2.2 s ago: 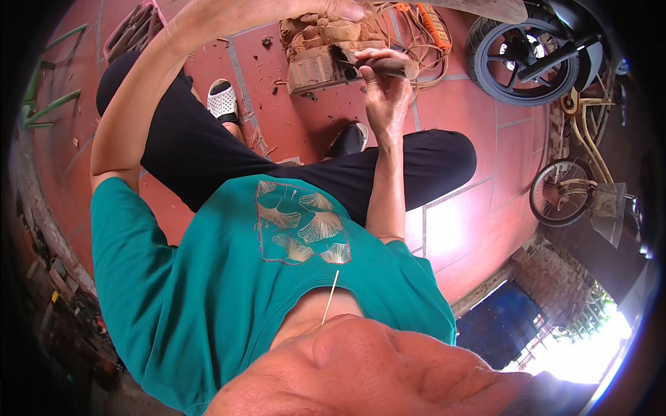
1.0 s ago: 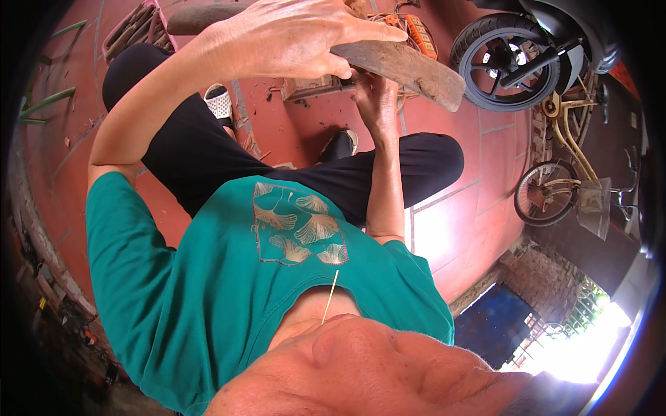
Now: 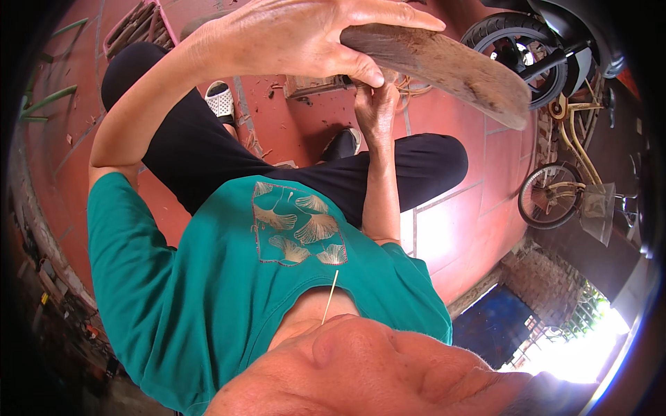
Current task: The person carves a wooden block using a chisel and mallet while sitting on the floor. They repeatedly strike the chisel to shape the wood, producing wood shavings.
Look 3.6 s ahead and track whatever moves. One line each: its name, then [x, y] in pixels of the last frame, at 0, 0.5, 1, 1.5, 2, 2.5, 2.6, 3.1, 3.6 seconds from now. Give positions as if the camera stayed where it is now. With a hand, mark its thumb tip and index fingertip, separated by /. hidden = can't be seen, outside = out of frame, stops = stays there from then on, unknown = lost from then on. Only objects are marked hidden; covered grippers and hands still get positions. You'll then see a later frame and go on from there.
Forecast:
long flat wooden mallet: [401, 49] [381, 32] [369, 52] [373, 55] [387, 3] [396, 25] [402, 33] [407, 58] [375, 59]
left hand: [364, 67]/[428, 18] [354, 58]/[405, 1] [336, 69]/[388, 20] [343, 69]/[401, 20] [357, 36]/outside [369, 54]/outside [372, 61]/[429, 0] [367, 75]/[423, 26] [351, 76]/[406, 28]
right hand: [354, 72]/[361, 60] [366, 78]/[376, 69] [358, 78]/[358, 64] [356, 75]/[358, 67] [363, 77]/[383, 71] [358, 69]/[373, 60] stops

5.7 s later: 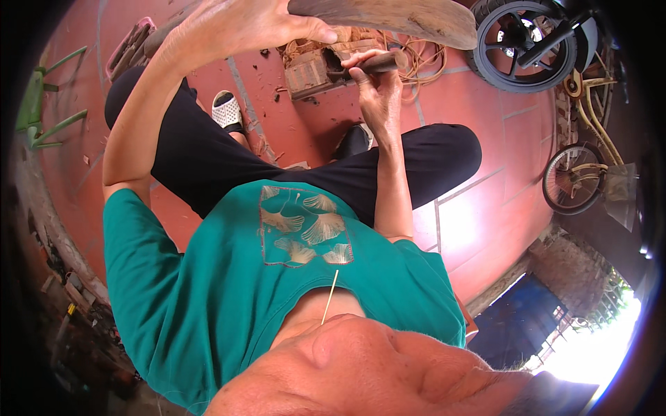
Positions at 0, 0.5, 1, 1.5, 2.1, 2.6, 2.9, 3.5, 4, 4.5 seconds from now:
long flat wooden mallet: [349, 10] [347, 2] outside [349, 1] outside outside outside outside [242, 22] [236, 19]
wooden-handled chisel: [369, 66] [366, 61] [376, 67] [381, 71] [385, 70] [387, 73] [385, 68] [409, 70] [375, 15] [353, 11]
left hand: [327, 37]/outside [329, 24]/outside [326, 25]/outside [325, 27]/outside [323, 25]/outside [314, 22]/outside [316, 20]/outside [313, 13]/outside outside [262, 35]/[251, 15]
right hand: [348, 69]/[358, 60] [345, 60]/[357, 51] [355, 66]/[367, 59] [360, 69]/[372, 63] [360, 68]/[374, 59] [368, 70]/[379, 64] [364, 69]/[379, 57] [407, 64]/[420, 57] [354, 27]/[364, 6] [333, 26]/[345, 7]

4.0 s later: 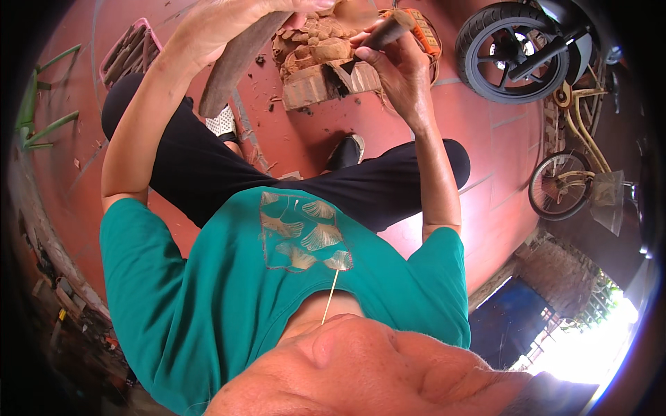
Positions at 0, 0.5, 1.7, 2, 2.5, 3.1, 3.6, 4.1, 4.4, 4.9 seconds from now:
long flat wooden mallet: [248, 44] [241, 38] [250, 38] [270, 43] [284, 40] [284, 43] [279, 42] [245, 37] [235, 34] [238, 35]
wooden-handled chisel: [377, 38] [355, 33] [341, 31] [331, 38] [333, 42] [340, 40] [343, 36] [353, 29] [356, 30] [369, 30]
left hand: [323, 3]/outside [266, 57]/[256, 34] [271, 64]/[256, 17] [279, 74]/[263, 1] [277, 89]/[274, 14] [279, 87]/[273, 12] [282, 85]/[274, 11] [269, 69]/outside [258, 64]/outside [264, 67]/outside
right hand: [356, 50]/[366, 29] [335, 47]/[347, 28] [322, 47]/[334, 26] [315, 52]/[324, 29] [316, 51]/[326, 32] [322, 47]/[334, 33] [323, 47]/[337, 34] [330, 43]/[344, 31] [334, 40]/[348, 26] [346, 34]/[355, 26]

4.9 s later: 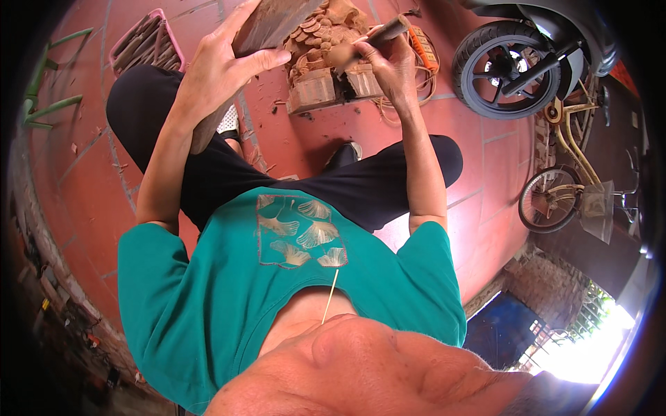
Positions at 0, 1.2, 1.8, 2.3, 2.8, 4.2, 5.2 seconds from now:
long flat wooden mallet: [265, 26] hidden [342, 42] [325, 26] [327, 36] [288, 29] [289, 32]
wooden-handled chisel: [377, 38] [378, 51] [356, 63] [361, 47] [358, 48] [347, 70] [358, 65]
right hand: [356, 41]/[364, 34] [360, 61]/[364, 43] [348, 65]/[355, 51] [344, 62]/[357, 48] [341, 61]/[354, 49] [340, 77]/[343, 66] [345, 76]/[354, 65]

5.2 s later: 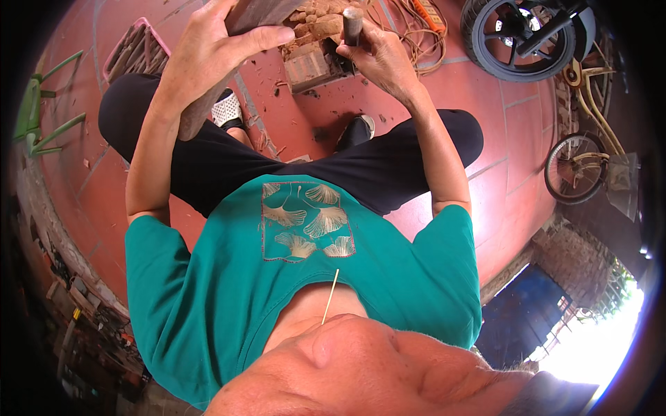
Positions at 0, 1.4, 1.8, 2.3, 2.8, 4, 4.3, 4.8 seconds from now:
long flat wooden mallet: [255, 12] [245, 17] [247, 14] [263, 25] [268, 26] [265, 16] [317, 35] [228, 16]
wooden-handled chisel: [352, 34] [364, 33] [365, 31] [348, 35] [344, 31] [349, 37] [341, 58] [356, 29]
left hand: [289, 38]/outside [285, 35]/outside [279, 34]/outside [300, 60]/outside [301, 61]/outside [298, 53]/outside [298, 75]/[324, 3] [276, 31]/outside
right hand: [339, 47]/[347, 35] [341, 43]/[349, 32] [342, 44]/[347, 31] [334, 46]/[337, 33] [332, 42]/[335, 28] [338, 47]/[341, 38] [336, 56]/[335, 46] [340, 45]/[341, 31]

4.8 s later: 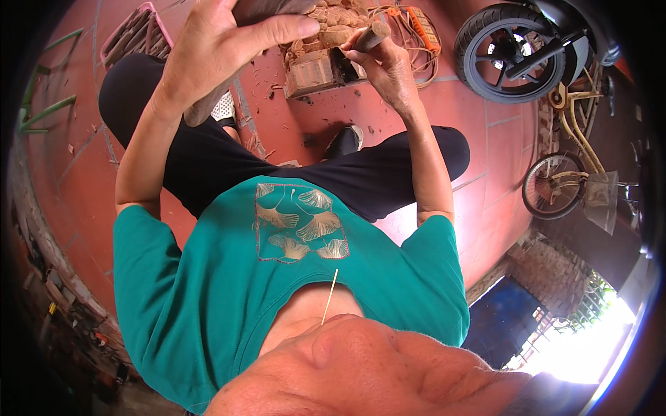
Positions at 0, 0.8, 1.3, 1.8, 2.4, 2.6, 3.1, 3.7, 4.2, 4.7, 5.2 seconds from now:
long flat wooden mallet: [262, 9] [326, 28] [323, 28] [286, 12] [332, 31] [300, 26] [276, 14] [296, 25] [334, 44] [329, 42] [285, 16]
wooden-handled chisel: [364, 42] [345, 47] [346, 45] [363, 38] [346, 50] [350, 44] [357, 43] [340, 53] [340, 58] [340, 61] [354, 53]
left hand: [306, 33]/outside [311, 68]/outside [313, 65]/outside [311, 41]/outside [309, 73]/outside [317, 58]/outside [300, 38]/outside [320, 61]/outside [312, 83]/[342, 15] [303, 75]/[330, 11] [302, 45]/outside
right hand: [347, 55]/[350, 42] [338, 54]/[343, 42] [336, 55]/[341, 43] [346, 49]/[350, 35] [331, 56]/[344, 43] [331, 55]/[344, 42] [345, 53]/[352, 37] [351, 60]/[339, 38] [349, 53]/[345, 36] [340, 60]/[341, 45] [344, 60]/[349, 53]

